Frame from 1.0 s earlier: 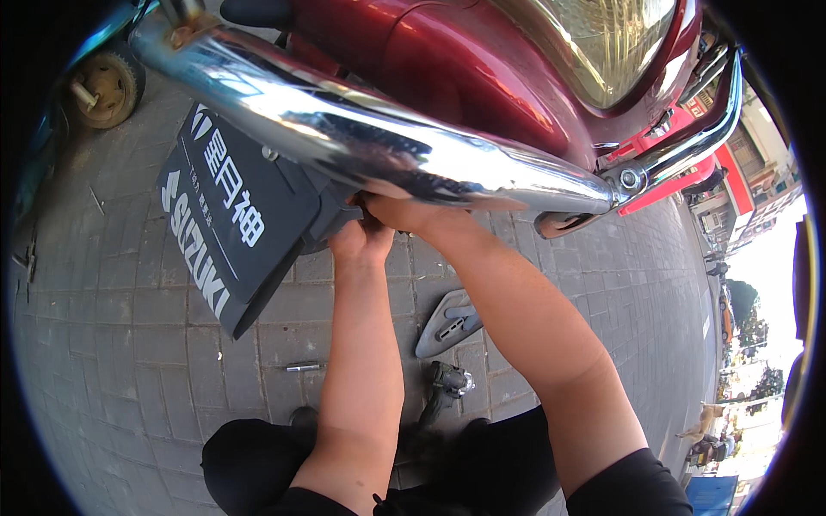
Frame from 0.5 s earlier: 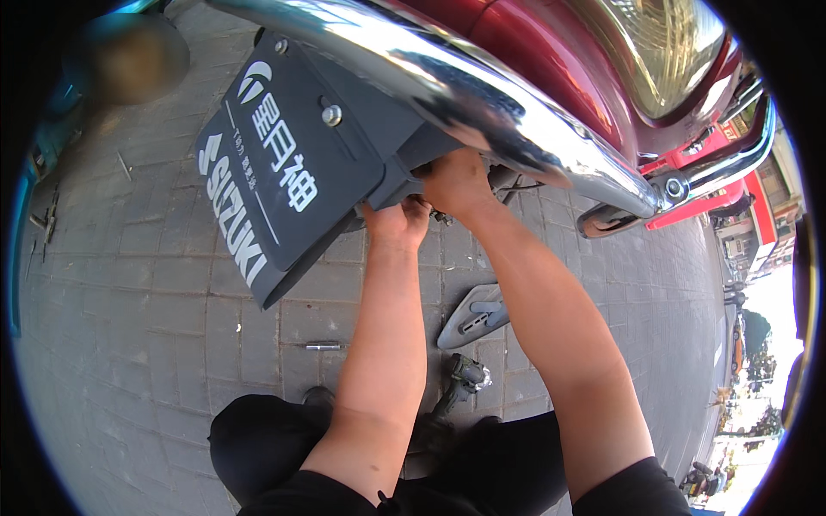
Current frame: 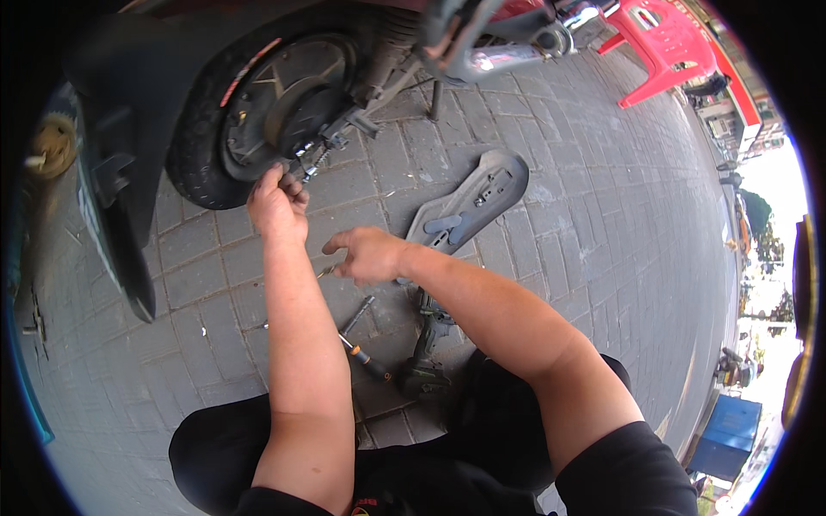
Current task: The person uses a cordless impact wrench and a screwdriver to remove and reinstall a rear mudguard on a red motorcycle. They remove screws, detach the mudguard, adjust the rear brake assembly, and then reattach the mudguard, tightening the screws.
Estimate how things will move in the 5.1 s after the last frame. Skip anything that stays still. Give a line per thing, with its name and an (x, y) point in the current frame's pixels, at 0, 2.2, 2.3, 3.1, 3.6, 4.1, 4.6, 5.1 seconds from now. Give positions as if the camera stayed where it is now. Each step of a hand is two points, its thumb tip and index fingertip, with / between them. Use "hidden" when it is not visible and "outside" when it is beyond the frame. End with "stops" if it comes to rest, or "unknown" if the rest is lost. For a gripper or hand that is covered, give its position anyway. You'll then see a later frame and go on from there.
cordless impact wrench: (427, 346) (535, 292) (539, 292) (538, 304) (537, 304) (535, 304) (534, 306) (530, 309)
left hand: (278, 164)/(283, 166) (491, 239)/(487, 241) (496, 241)/(489, 241) (445, 226)/(442, 216) (415, 233)/(409, 219) (465, 211)/(462, 204) (472, 201)/(471, 197) (471, 183)/(470, 178)
right hand: (347, 261)/(349, 249) (524, 305)/(508, 290) (530, 303)/(511, 289) (536, 303)/(522, 298) (533, 300)/(525, 303) (530, 303)/(522, 307) (531, 306)/(522, 310) (520, 312)/(511, 316)

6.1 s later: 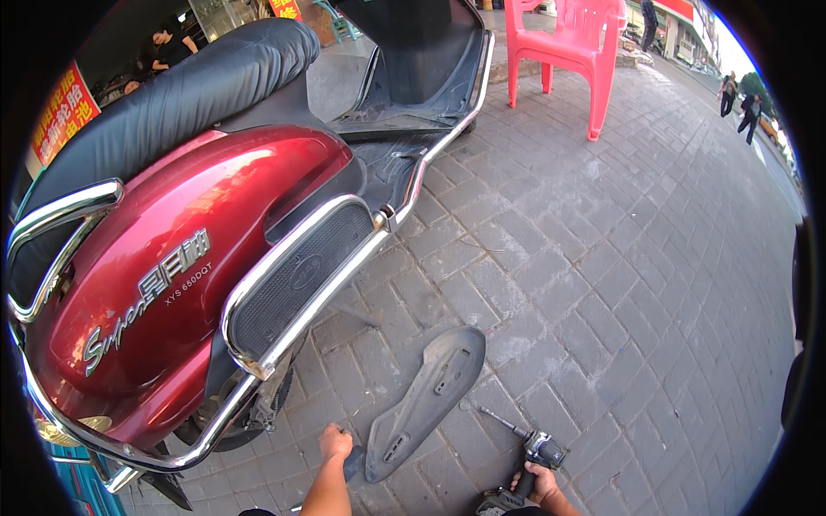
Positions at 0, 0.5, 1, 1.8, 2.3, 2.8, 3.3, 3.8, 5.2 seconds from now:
cordless impact wrench: (536, 462) (540, 461) (509, 466) (485, 473) (482, 470) (492, 464) (501, 469) (506, 466) (560, 472)
small metal bolt: hidden hidden (378, 442) (388, 430) (384, 427) (409, 404) (418, 408) (434, 395) (521, 376)
left hand: (345, 431)/(338, 429) (363, 431)/(363, 432) (376, 419)/(377, 421) (388, 414)/(389, 417) (372, 418)/(384, 420) (341, 291)/(320, 279) (334, 311)/(319, 286) (428, 472)/(429, 461) (380, 403)/(406, 383)
right hand: (525, 464)/(519, 470) (535, 461)/(529, 464) (502, 477)/(495, 470) (478, 482)/(467, 475) (485, 482)/(465, 475) (495, 475)/(476, 468) (501, 482)/(484, 474) (508, 477)/(492, 468) (563, 481)/(546, 467)

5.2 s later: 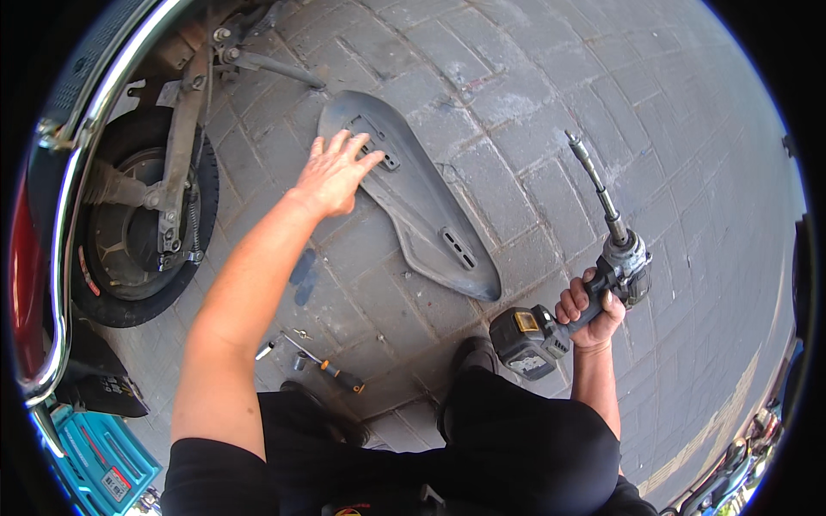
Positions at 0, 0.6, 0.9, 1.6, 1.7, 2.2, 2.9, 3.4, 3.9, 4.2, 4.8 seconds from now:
cordless impact wrench: (607, 284) (595, 273) (582, 259) (566, 253) (568, 252) (557, 244) (485, 155) (487, 156) (483, 159) (488, 161) (496, 170)
long gray plastic mudguard cover: (410, 196) (417, 147) (372, 163) (382, 226) (384, 225) (396, 275) (223, 237) (244, 296) (193, 293) (214, 271) (201, 286)
small metal bolt: (568, 134) (530, 125) (476, 111) (436, 117) (437, 117) hidden hidden hidden hidden hidden hidden
left hand: (342, 185)/(377, 152) (329, 182)/(320, 174) (271, 216)/(260, 217) (249, 291)/(243, 296) (248, 293)/(243, 298) (261, 332)/(242, 341) (150, 307)/(141, 306) (190, 325)/(161, 311) (263, 340)/(238, 330) (255, 320)/(224, 311) (195, 315)/(161, 283)
right hand: (611, 297)/(588, 274) (600, 292)/(573, 270) (586, 278)/(556, 255) (560, 267)/(537, 253) (559, 267)/(538, 253) (539, 252)/(521, 237) (456, 176)/(451, 170) (459, 165)/(442, 157) (475, 158)/(448, 147) (481, 158)/(454, 146) (475, 170)/(453, 149)

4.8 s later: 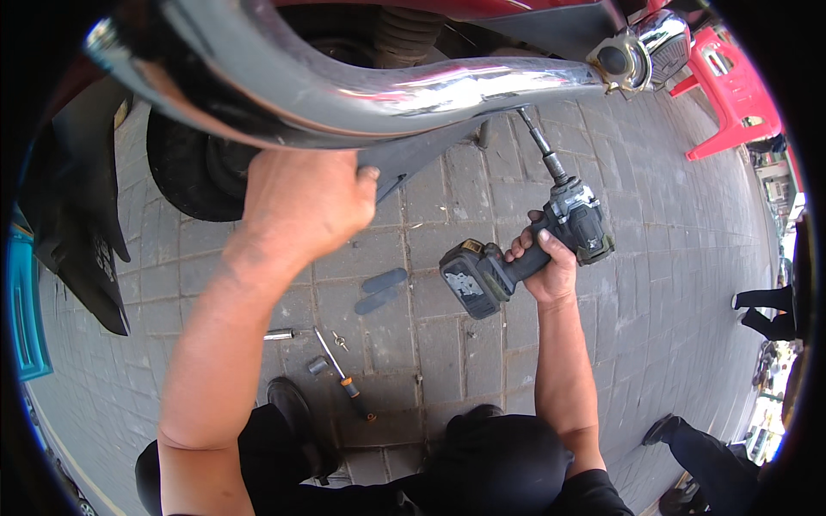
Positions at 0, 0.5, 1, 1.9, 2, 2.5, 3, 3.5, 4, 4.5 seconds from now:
cordless impact wrench: (555, 239) (560, 225) (527, 256) (524, 252) (528, 249) (545, 207) (535, 210) (554, 266) (583, 358) (491, 340)
long gray plastic mudguard cover: (407, 157) (379, 163) (360, 134) (355, 134) (353, 133) (381, 119) (380, 114) (400, 154) stops
left hand: (363, 175)/(348, 143) (342, 165)/(335, 152) (317, 142)/(314, 138) (315, 146)/(311, 136) (310, 146)/(306, 138) (309, 159)/(307, 152) (305, 160)/(301, 152) (384, 216)/(384, 184) (463, 314)/(460, 307) (365, 207)/(368, 214)
right hand: (544, 231)/(534, 217) (543, 221)/(540, 206) (534, 212)/(537, 213) (533, 211)/(536, 211) (531, 210)/(535, 211) (524, 212)/(524, 203) (519, 215)/(524, 193) (570, 251)/(550, 231) (583, 366)/(566, 342) (476, 360)/(467, 346)

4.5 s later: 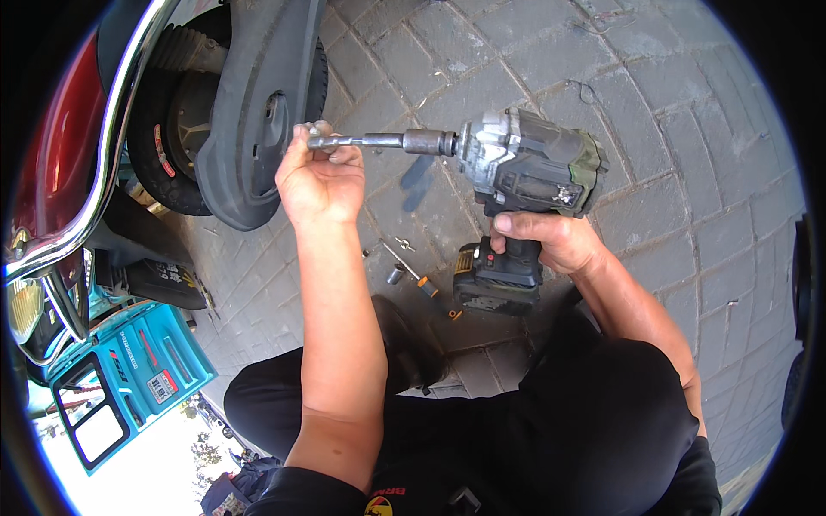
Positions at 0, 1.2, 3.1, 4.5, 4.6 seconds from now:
cordless impact wrench: (516, 191) (455, 168) (414, 149) outside outside
left hand: (297, 127)/(303, 131) (295, 101)/(292, 96) (244, 136)/(214, 137) outside outside
right hand: (499, 224)/(489, 208) (417, 186)/(418, 178) (423, 186)/(420, 156) (470, 13)/(475, 4) (477, 11)/(482, 1)

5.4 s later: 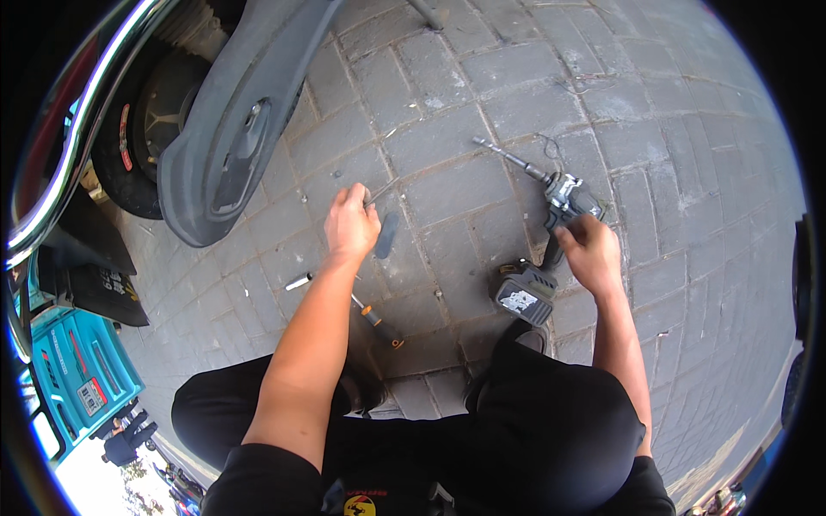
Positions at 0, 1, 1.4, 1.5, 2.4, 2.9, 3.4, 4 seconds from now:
blue-gray oval plastic cap: (369, 203) outside outside outside outside outside outside outside
left hand: (372, 212)/(366, 201) (297, 8)/outside (294, 13)/outside (292, 13)/outside (297, 11)/outside outside outside outside
right hand: (558, 232)/(567, 231) outside outside outside outside outside outside outside

